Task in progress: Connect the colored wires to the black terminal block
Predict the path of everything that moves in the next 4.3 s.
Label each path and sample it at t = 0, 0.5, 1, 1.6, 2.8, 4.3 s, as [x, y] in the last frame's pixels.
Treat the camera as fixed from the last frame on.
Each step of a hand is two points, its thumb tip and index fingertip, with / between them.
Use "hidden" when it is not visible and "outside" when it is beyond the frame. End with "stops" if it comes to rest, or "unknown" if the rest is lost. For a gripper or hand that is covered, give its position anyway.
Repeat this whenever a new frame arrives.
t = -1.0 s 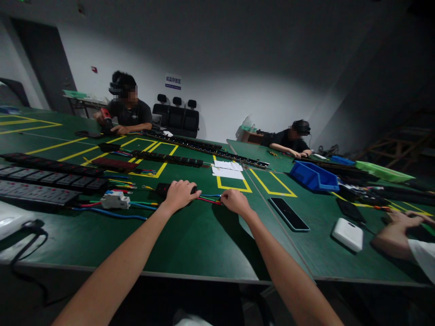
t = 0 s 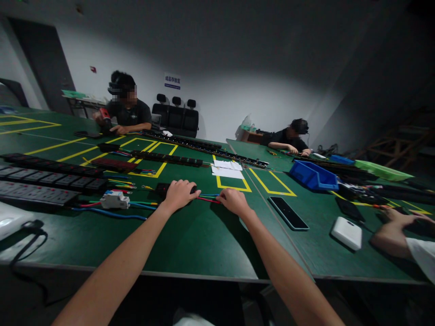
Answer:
left hand: [201, 191]/[195, 187] [201, 191]/[195, 187] [201, 192]/[195, 187] [199, 186]/[194, 180] [198, 183]/[192, 175] [203, 190]/[195, 177]
right hand: [218, 198]/[221, 199] [217, 198]/[221, 201] [221, 195]/[220, 192] [221, 186]/[220, 188] [221, 181]/[219, 188] [226, 179]/[229, 190]

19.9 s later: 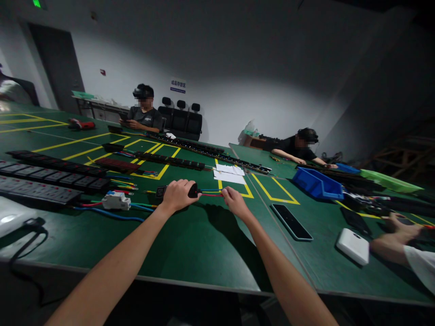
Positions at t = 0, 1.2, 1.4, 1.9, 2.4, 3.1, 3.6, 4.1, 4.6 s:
right hand: [223, 189]/[223, 197] [224, 189]/[226, 199] [224, 188]/[228, 200] [222, 191]/[226, 202] [222, 191]/[225, 201] [222, 190]/[226, 200] [226, 187]/[227, 197] [230, 183]/[230, 193] [225, 188]/[227, 199]

